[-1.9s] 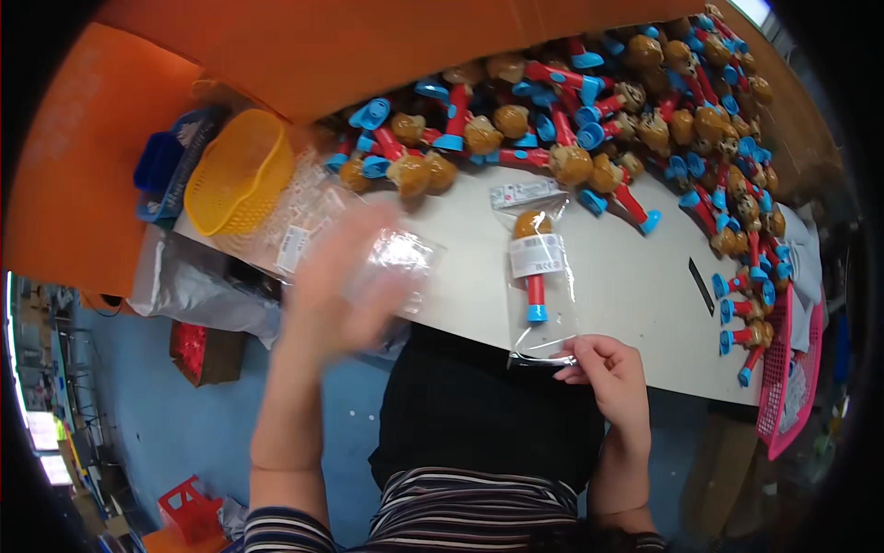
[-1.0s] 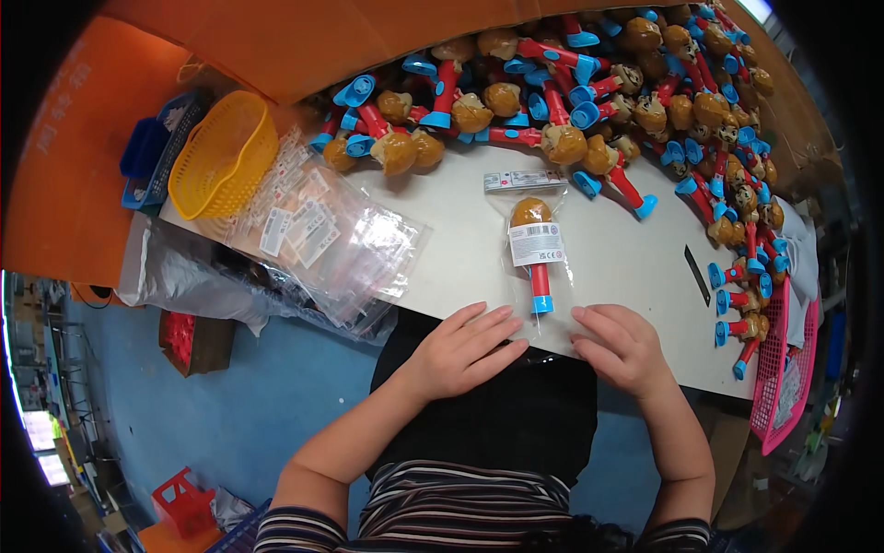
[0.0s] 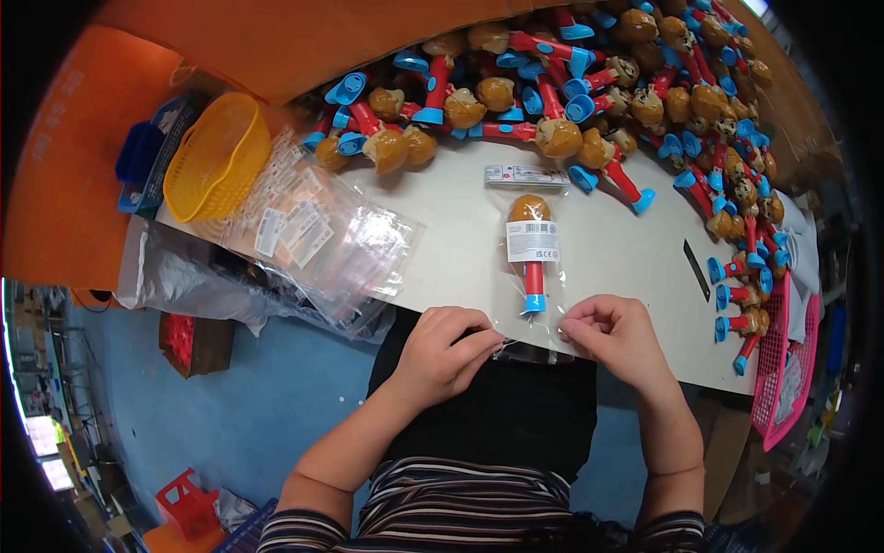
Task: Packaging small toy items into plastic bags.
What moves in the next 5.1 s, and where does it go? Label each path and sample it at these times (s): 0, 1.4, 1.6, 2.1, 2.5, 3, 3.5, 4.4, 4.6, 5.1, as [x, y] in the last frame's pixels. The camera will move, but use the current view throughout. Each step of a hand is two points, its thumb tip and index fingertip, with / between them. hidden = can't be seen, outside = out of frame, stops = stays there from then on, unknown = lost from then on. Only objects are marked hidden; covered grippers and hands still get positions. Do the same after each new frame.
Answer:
toy figure packed in clear bag: [532, 257] [536, 263] [532, 263] [535, 262] [543, 265] [551, 270] [565, 271] [421, 390] [370, 374] hidden
left hand: [494, 348]/[498, 338] [499, 336]/[500, 333] [497, 325]/[502, 324] [504, 314]/[504, 296] [491, 320]/[487, 308] [501, 330]/[492, 318] [515, 327]/[500, 304] [417, 414]/[420, 371] [368, 396]/[371, 363] [323, 271]/[296, 239]
right hand: [568, 329]/[568, 324] [574, 334]/[573, 337] [581, 332]/[579, 336] [565, 318]/[560, 324] [574, 328]/[571, 334] [573, 341]/[569, 324] [575, 343]/[571, 329] [466, 436]/[459, 430] [450, 430]/[443, 423] [461, 413]/[455, 408]

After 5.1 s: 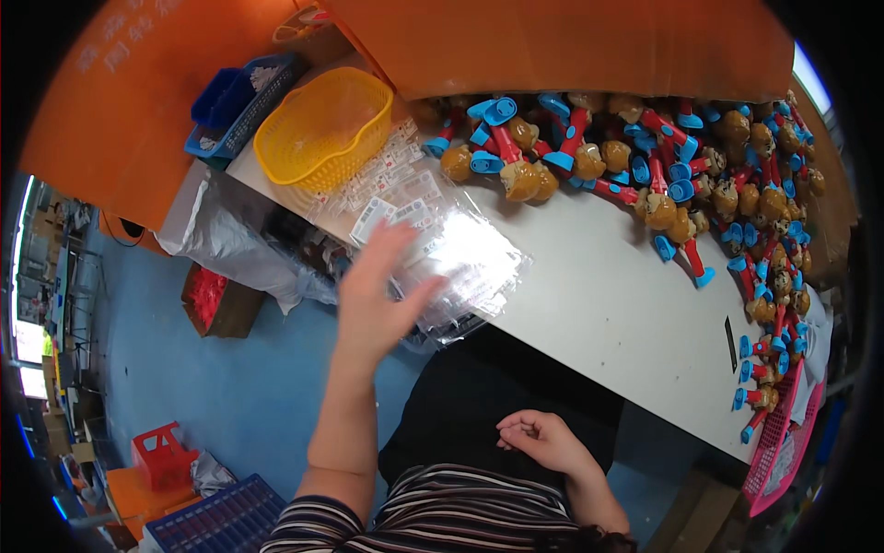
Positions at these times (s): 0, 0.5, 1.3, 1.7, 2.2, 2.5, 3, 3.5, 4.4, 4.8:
clear plastic bag with label: [421, 238] [430, 240] [459, 258] [481, 263] [500, 263] [508, 274] [521, 279] [547, 285] [603, 281] [571, 291]
red and blue toy figure with brown head: [689, 250] [689, 250] [689, 250] [689, 250] [689, 250] [685, 250] [606, 356] [604, 348] [611, 365] [612, 362]
left hand: [420, 275]/[399, 236] [464, 256]/[463, 244] [506, 286]/[508, 271] [536, 320]/[522, 276] [532, 322]/[529, 288] [538, 331]/[542, 314] [554, 329]/[552, 322] [570, 333]/[573, 326] [604, 354]/[612, 344] [612, 351]/[617, 343]
right hand: [504, 434]/[498, 429] [525, 295]/[512, 290] [531, 278]/[514, 279] [538, 276]/[536, 294] [567, 298]/[563, 306] [679, 272]/[696, 253] [626, 367]/[610, 365] [605, 376]/[605, 364] [605, 382]/[621, 365] [602, 380]/[620, 360]

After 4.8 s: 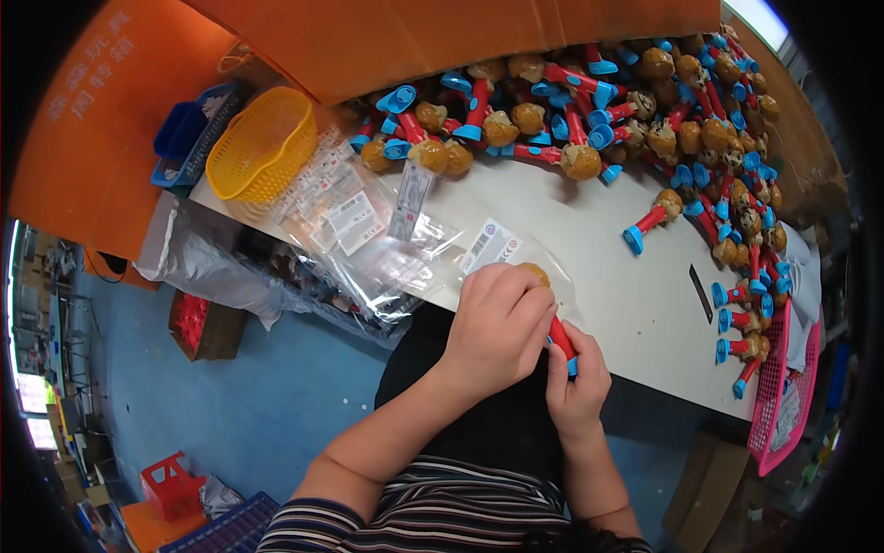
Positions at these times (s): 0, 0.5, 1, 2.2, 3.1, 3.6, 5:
clear plastic bag with label: [486, 253] [475, 266] [501, 266] [500, 242] [476, 243] [479, 244] [513, 238]
red and blue toy figure with brown head: [554, 324] [540, 327] [525, 300] [500, 241] [476, 244] [479, 244] [507, 236]
left hand: [548, 311]/[548, 301] [532, 311]/[532, 304] [540, 331]/[541, 320] [524, 329]/[527, 309] [473, 312]/[473, 301] [530, 333]/[530, 320] [287, 263]/[288, 260]
right hand: [551, 345]/[567, 322] [566, 364]/[585, 336] [546, 357]/[564, 344] [529, 302]/[541, 269] [539, 309]/[549, 296] [544, 318]/[536, 332] [548, 315]/[544, 329]

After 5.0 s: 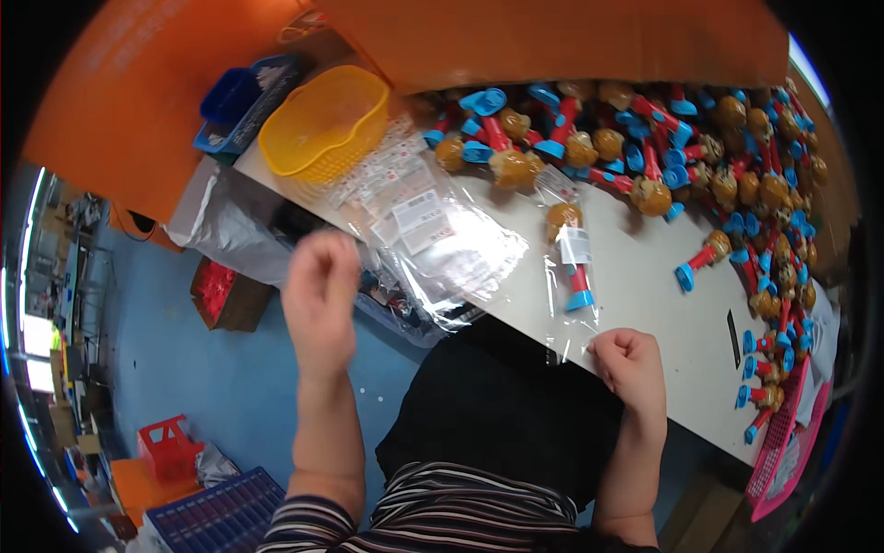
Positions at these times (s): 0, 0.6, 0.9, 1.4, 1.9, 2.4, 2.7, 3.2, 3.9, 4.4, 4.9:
clear plastic bag with label: [572, 260] [567, 262] [568, 264] [563, 269] [564, 269] [563, 269] [565, 278] [566, 282] [562, 281] [571, 283] [570, 284]
red and blue toy figure with brown head: [572, 259] [568, 259] [567, 263] [564, 268] [564, 267] [564, 269] [567, 278] [567, 283] stops
left hand: [349, 257]/[351, 254] [428, 182]/[424, 147] [525, 349]/[548, 335] [519, 356]/[547, 346] [515, 353]/[542, 342] [522, 353]/[537, 341] [514, 356]/[530, 347] stops
right hand: [595, 340]/[589, 353] [597, 343]/[588, 356] [592, 349]/[584, 360] [592, 379]/[606, 337] [599, 351]/[590, 338] [588, 360]/[593, 362] [594, 362]/[600, 357] [599, 374]/[604, 359] [597, 343]/[596, 346] [609, 351]/[609, 337] [593, 372]/[587, 359]

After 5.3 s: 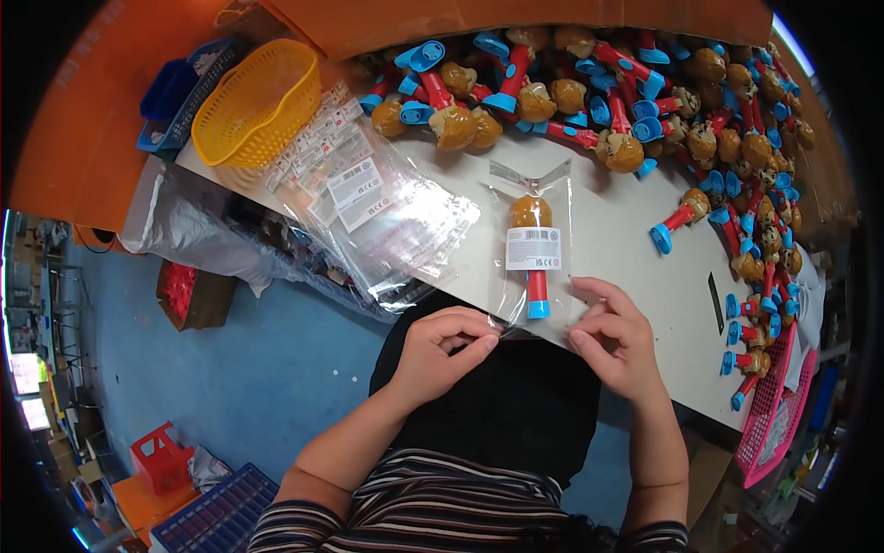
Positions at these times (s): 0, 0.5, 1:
right hand: [575, 341]/[574, 338] [572, 334]/[575, 342] [569, 324]/[558, 326]

